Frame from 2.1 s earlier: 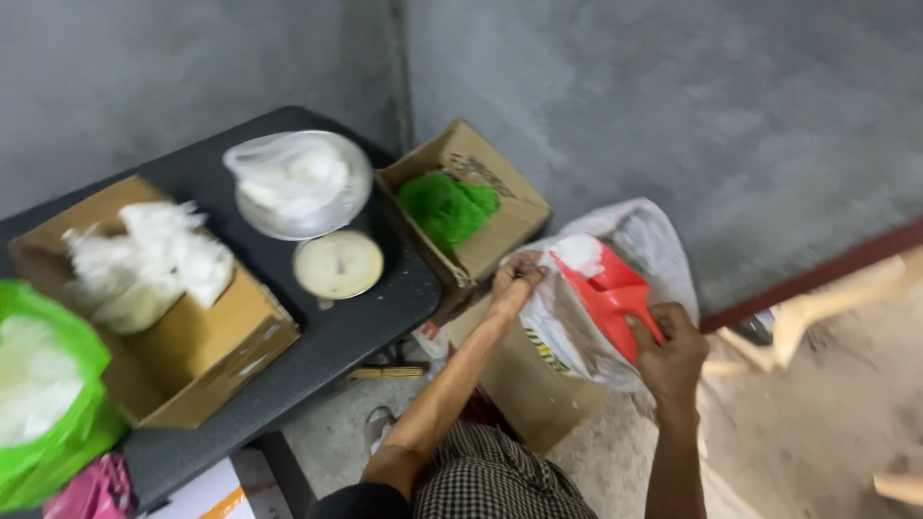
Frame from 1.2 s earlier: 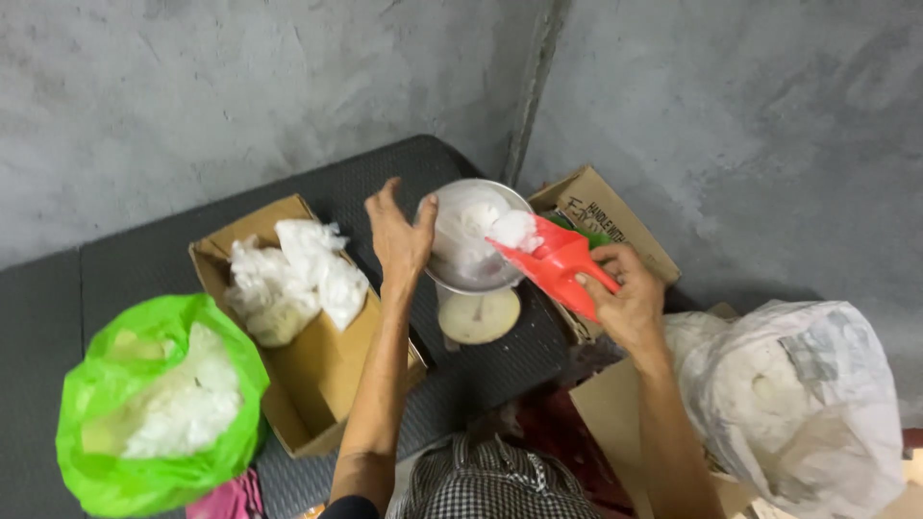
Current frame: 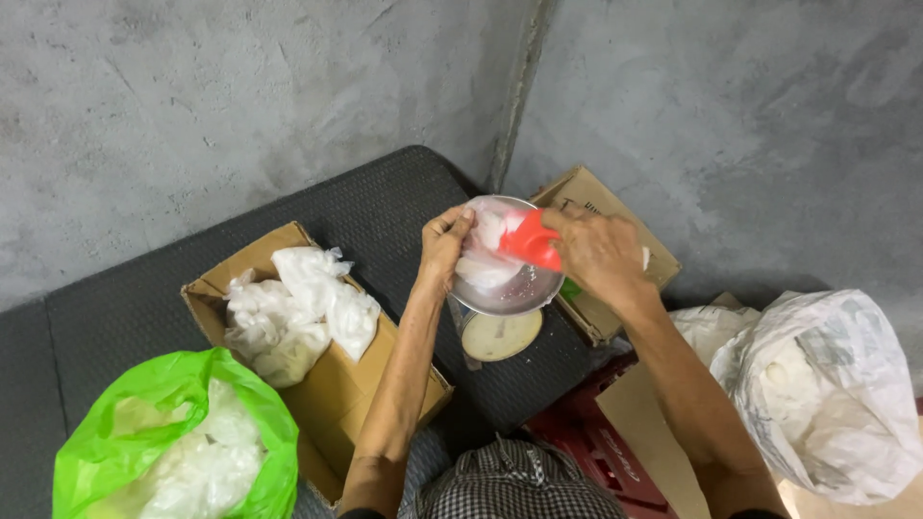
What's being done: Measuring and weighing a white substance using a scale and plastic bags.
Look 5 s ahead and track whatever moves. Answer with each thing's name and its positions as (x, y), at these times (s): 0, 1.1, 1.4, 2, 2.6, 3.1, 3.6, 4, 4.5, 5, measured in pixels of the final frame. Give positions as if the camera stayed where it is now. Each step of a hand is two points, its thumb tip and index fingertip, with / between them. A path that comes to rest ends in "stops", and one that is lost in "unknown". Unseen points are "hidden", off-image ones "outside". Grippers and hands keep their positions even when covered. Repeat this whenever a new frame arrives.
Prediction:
red plastic scoop: (528, 238) (570, 244) (693, 284) (853, 420) (817, 416) (789, 402) stops
clear plastic bag of white powder: (486, 248) (499, 248) (535, 238) (495, 236) (495, 236) (495, 236) (495, 236) (498, 252) (489, 239) (487, 227)
left hand: (470, 210)/(479, 209) (478, 224)/(470, 207) (563, 242)/(545, 212) (796, 366)/(801, 359) (905, 378)/(887, 348) (837, 429)/(863, 376) (619, 329)/(613, 302) (483, 277)/(454, 255) (484, 238)/(453, 226) (449, 204)/(462, 195)
right hand: (540, 248)/(542, 226) (601, 261)/(607, 241) (729, 305)/(742, 290) (885, 422)/(902, 411) (838, 364)/(816, 340) (886, 351)/(890, 333) (688, 326)/(683, 306) (575, 256)/(574, 238) (512, 236)/(524, 210) (521, 211)/(514, 199)

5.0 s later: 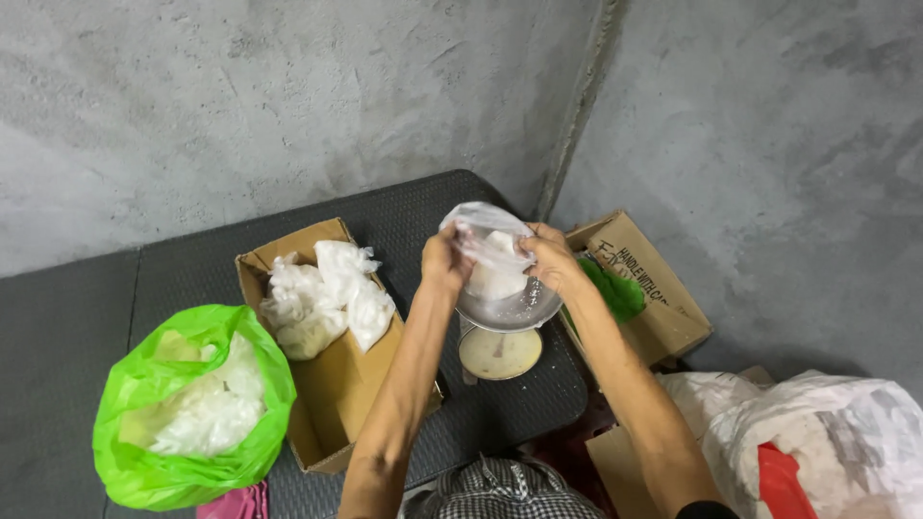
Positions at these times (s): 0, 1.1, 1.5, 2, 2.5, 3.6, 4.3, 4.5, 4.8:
clear plastic bag of white powder: (492, 254) (504, 234) (506, 229) (498, 237) (498, 268) (515, 274) stops
left hand: (452, 224)/(465, 218) (458, 183)/(457, 173) (454, 160)/(446, 144) (472, 160)/(466, 151) (506, 245)/(480, 194) (522, 265)/(515, 263) (519, 283)/(513, 271) (513, 279)/(512, 270) (507, 271)/(507, 274)
right hand: (518, 241)/(515, 230) (561, 177)/(564, 170) (589, 138)/(594, 130) (500, 300)/(516, 252) (497, 253)/(503, 241) (528, 212)/(534, 187) (595, 217)/(601, 208) (599, 237)/(600, 229) (556, 263)/(570, 226)

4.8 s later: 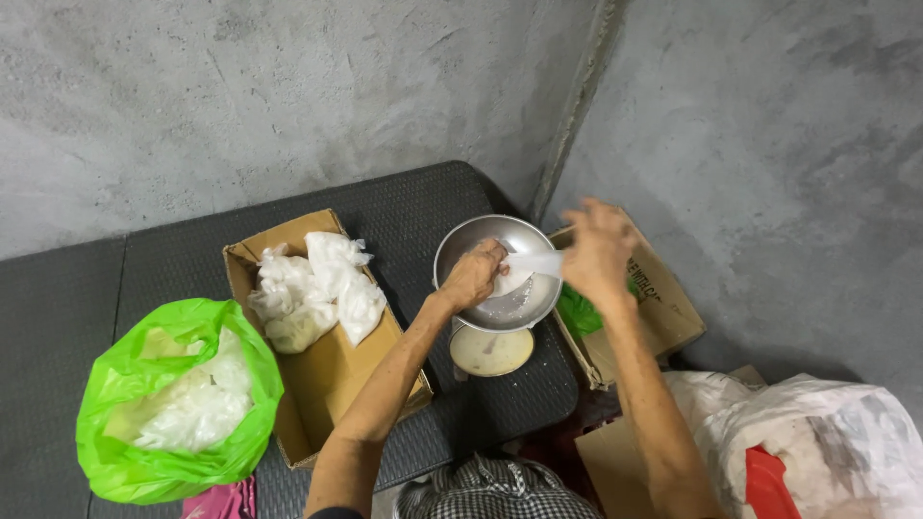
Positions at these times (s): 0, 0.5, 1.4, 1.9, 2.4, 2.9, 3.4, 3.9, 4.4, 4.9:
clear plastic bag of white powder: (513, 272) (515, 271) (515, 259) (520, 268) (501, 263) (535, 327) (485, 280) (491, 268) (492, 266) (486, 281)
left hand: (501, 265)/(501, 268) (502, 264)/(500, 266) (500, 270)/(502, 262) (511, 273)/(506, 267) (496, 252)/(501, 245) (519, 287)/(529, 284) (478, 260)/(483, 257) (477, 255)/(480, 255) (476, 263)/(480, 259) (473, 269)/(481, 270)
right hand: (551, 258)/(566, 220) (540, 253)/(536, 263) (519, 265)/(519, 212) (547, 261)/(546, 274) (517, 327)/(506, 335) (517, 255)/(485, 261) (505, 282)/(507, 293) (490, 277)/(492, 266) (482, 268)/(489, 261) (491, 267)/(491, 263)

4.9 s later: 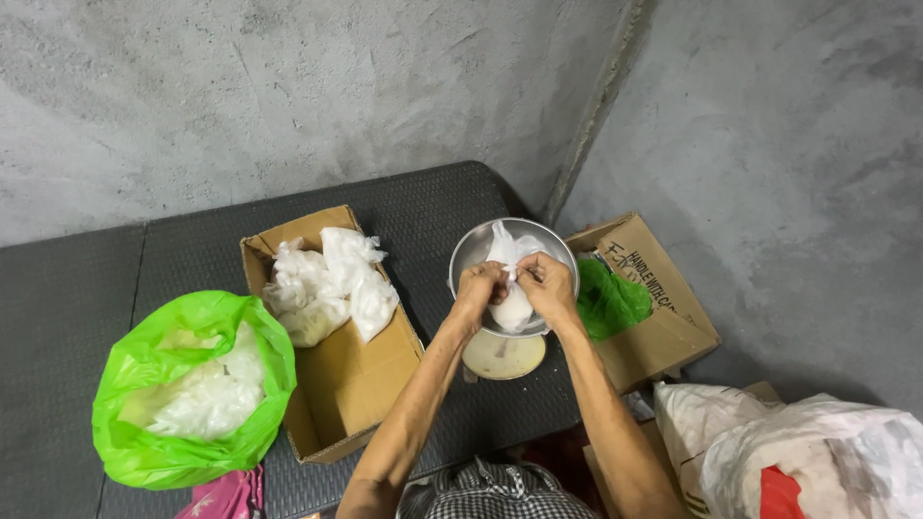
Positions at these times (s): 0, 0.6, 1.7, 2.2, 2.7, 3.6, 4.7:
clear plastic bag of white powder: (512, 285) (506, 278) (520, 274) (500, 272) (388, 332) (359, 305) (371, 316)
left hand: (500, 273)/(507, 274) (503, 276)/(502, 271) (501, 275)/(505, 260) (475, 294)/(459, 268) (384, 324)/(380, 311) (330, 309)/(316, 289) (375, 351)/(342, 323)
right hand: (517, 271)/(518, 267) (512, 273)/(515, 266) (511, 290)/(523, 242) (508, 263)/(518, 214) (392, 353)/(413, 286) (352, 326)/(383, 291) (381, 350)/(381, 322)

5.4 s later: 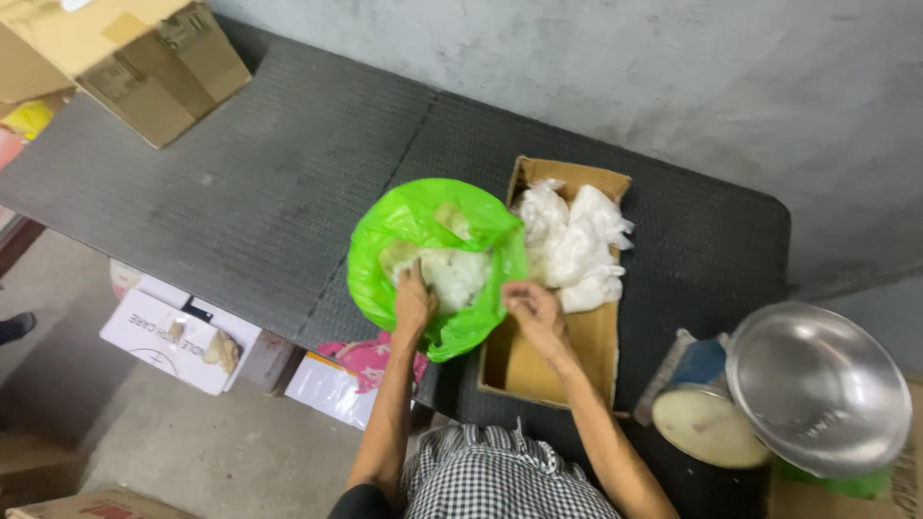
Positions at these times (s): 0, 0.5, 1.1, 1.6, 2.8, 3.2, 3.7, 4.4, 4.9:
empty clear plastic bag: hidden hidden hidden hidden (426, 257) (468, 247) (491, 256) (606, 415) outside
left hand: (430, 285)/(423, 261) (418, 273)/(421, 272) (416, 213)/(412, 198) (411, 229)/(415, 217) (429, 257)/(432, 252) (436, 276)/(434, 264) (419, 242)/(429, 235) (566, 361)/(576, 346) outside/(678, 498)
right hand: (513, 300)/(508, 286) (449, 304)/(452, 280) (464, 230)/(468, 210) (421, 272)/(427, 249) (429, 272)/(444, 246) (496, 227)/(491, 224) (573, 277)/(578, 274) (676, 470)/(679, 468) outside

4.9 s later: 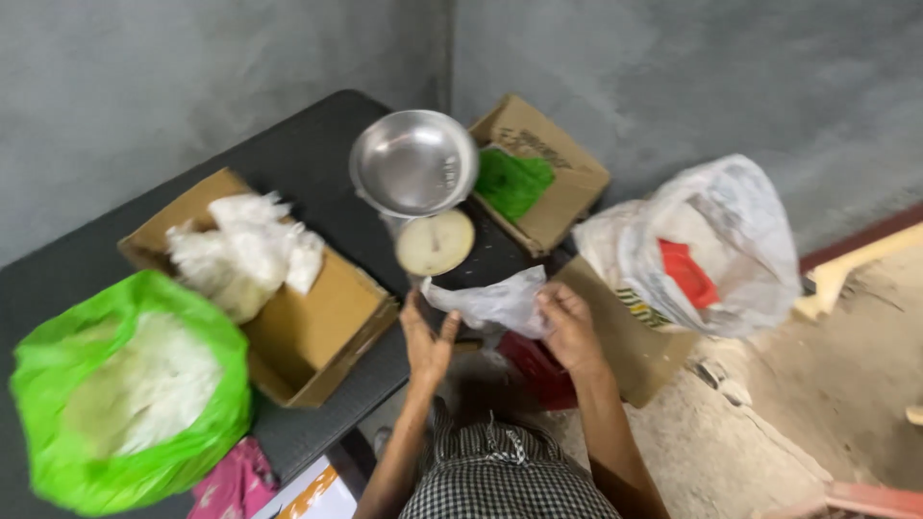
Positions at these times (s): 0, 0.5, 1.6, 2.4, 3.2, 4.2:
empty clear plastic bag: (493, 303) (554, 370) (538, 334) (528, 337) (562, 296) (586, 263)
left hand: (451, 313)/(412, 291) (506, 373)/(510, 371) (521, 286)/(531, 286) (532, 295)/(534, 299) (536, 257)/(540, 243) (596, 269)/(579, 240)
right hand: (546, 293)/(547, 293) (597, 345)/(594, 346) (564, 351)/(559, 347) (573, 333)/(565, 331) (629, 314)/(628, 302) (708, 252)/(709, 249)

